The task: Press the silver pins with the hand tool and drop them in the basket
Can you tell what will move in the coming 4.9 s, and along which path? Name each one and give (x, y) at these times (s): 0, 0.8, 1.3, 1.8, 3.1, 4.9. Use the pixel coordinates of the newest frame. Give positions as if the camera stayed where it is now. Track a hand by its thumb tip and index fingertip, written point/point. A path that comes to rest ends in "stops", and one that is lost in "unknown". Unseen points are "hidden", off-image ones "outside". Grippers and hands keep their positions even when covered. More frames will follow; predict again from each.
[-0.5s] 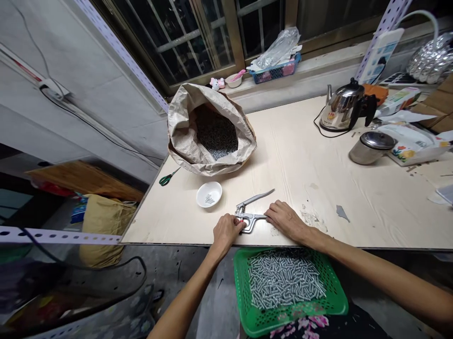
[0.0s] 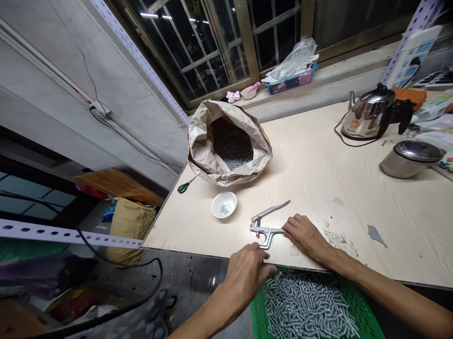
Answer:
small silver pin: hidden hidden (261, 222) (264, 240) (254, 234) (257, 248)
left hand: (266, 256)/(266, 256) (222, 207)/(224, 209) (268, 225)/(265, 228) (273, 246)/(266, 246) (256, 232)/(255, 236) (265, 246)/(256, 253)
right hand: (285, 230)/(286, 233) (285, 229)/(285, 231) (262, 218)/(263, 222) (266, 237)/(269, 245) (279, 229)/(281, 234) (284, 240)/(275, 213)

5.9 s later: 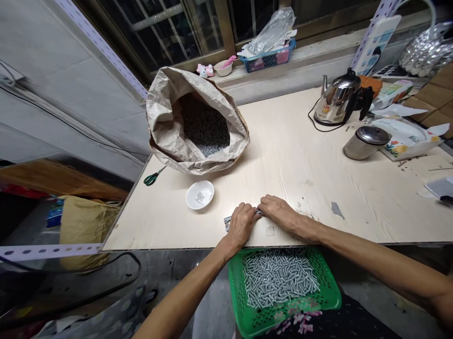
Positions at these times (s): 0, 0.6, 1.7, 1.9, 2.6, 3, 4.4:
silver hand press pliers: (249, 217) (239, 223) (237, 226) (235, 224) (235, 225) (237, 224) (241, 224)
left hand: (260, 214)/(257, 215) (265, 231)/(267, 225) (220, 232)/(223, 235) (238, 246)/(242, 248) (204, 198)/(207, 200) (214, 211)/(218, 207) unknown
right hand: (261, 212)/(262, 215) (261, 195)/(259, 197) (261, 195)/(256, 198) (261, 195)/(256, 199) (257, 198)/(252, 196) (244, 224)/(246, 225) (248, 223)/(250, 224)

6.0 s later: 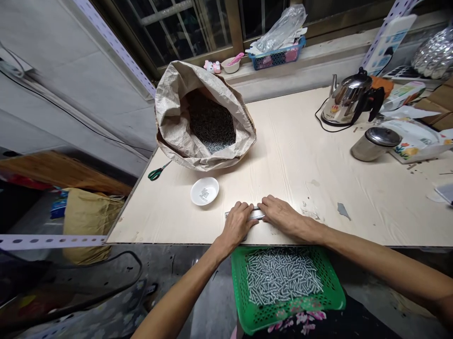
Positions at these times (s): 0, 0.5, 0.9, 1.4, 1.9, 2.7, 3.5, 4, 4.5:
silver hand press pliers: (253, 215) (241, 220) (244, 221) (241, 221) (241, 221) (241, 221) (242, 215) (243, 222) (244, 222)
small silver pin: hidden hidden hidden hidden hidden hidden (231, 222) (233, 234) (236, 233)
left hand: (257, 219)/(255, 212) (262, 228)/(264, 218) (249, 227)/(247, 220) (225, 225)/(225, 228) (223, 213)/(223, 217) (204, 194)/(206, 196) (233, 223)/(232, 225) (238, 233)/(228, 240) (242, 231)/(233, 239)
right hand: (263, 215)/(261, 212) (263, 203)/(260, 197) (260, 191)/(259, 195) (261, 192)/(259, 195) (261, 192)/(258, 196) (254, 207)/(256, 207) (253, 214)/(254, 218) (251, 219)/(253, 222) (252, 219)/(253, 221)

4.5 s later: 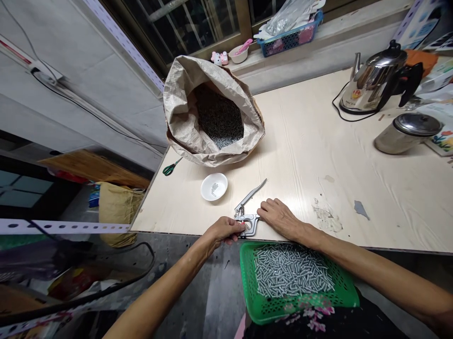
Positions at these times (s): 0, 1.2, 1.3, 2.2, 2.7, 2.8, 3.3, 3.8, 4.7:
silver hand press pliers: (252, 218) (261, 190) (262, 191) (257, 204) (257, 206) (257, 208) (258, 212) (257, 213) (263, 217)
small silver pin: (244, 228) hidden hidden (247, 211) (248, 216) (248, 218) (248, 222) (249, 224) (251, 226)
left hand: (250, 226)/(241, 233) (254, 216)/(256, 216) (255, 216)/(258, 217) (250, 209)/(248, 214) (251, 215)/(248, 221) (251, 217)/(247, 223) (250, 222)/(250, 228) stops
right hand: (260, 214)/(262, 217) (271, 190)/(273, 192) (271, 190)/(273, 193) (266, 201)/(268, 205) (264, 203)/(268, 206) (263, 205)/(267, 207) (263, 207)/(266, 206) (261, 184)/(260, 187) (286, 226)/(270, 187)

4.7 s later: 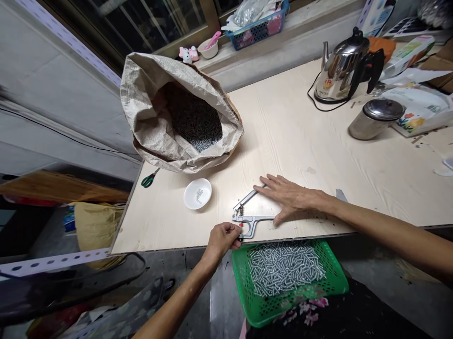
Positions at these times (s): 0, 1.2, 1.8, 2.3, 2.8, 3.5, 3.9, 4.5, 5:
silver hand press pliers: (251, 219) (256, 208) (245, 218) (247, 219) (242, 217) (241, 216) (240, 217) (242, 215) (243, 214)
small silver pin: hidden hidden hidden hidden hidden hidden (209, 200) (232, 224) (234, 225)
left hand: (242, 228)/(241, 232) (269, 207)/(267, 204) (270, 232)/(272, 218) (240, 223)/(235, 226) (236, 235)/(237, 238) (197, 203)/(198, 205) (207, 202)/(209, 204) (232, 224)/(234, 226) (236, 223)/(235, 227)
right hand: (275, 225)/(256, 188) (268, 205)/(271, 205) (267, 189)/(265, 189) (264, 182)/(259, 183) (264, 183)/(259, 185) (263, 182)/(258, 184) (249, 215)/(251, 212) (255, 211)/(254, 216) (254, 209)/(254, 212)

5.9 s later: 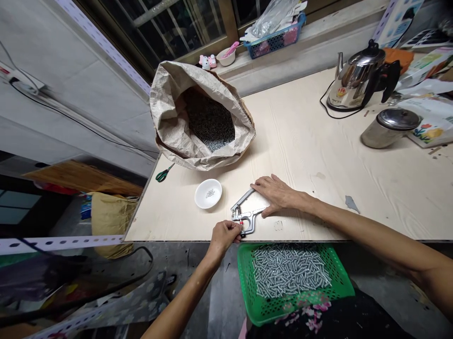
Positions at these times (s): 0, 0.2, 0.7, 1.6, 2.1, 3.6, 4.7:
silver hand press pliers: (250, 215) (250, 214) (258, 209) (247, 217) (249, 217) (250, 216) (250, 220)
small silver pin: hidden hidden hidden hidden hidden (233, 216) (241, 229)
left hand: (242, 225)/(243, 231) (243, 222)/(242, 224) (262, 211)/(258, 200) (267, 222)/(270, 214) (239, 223)/(233, 230) (234, 216)/(234, 214) (243, 230)/(240, 237)
right hand: (262, 216)/(252, 189) (262, 213)/(257, 196) (268, 210)/(265, 199) (258, 184)/(260, 189) (262, 185)/(261, 189) (261, 214)/(262, 215) (261, 222)/(257, 209)

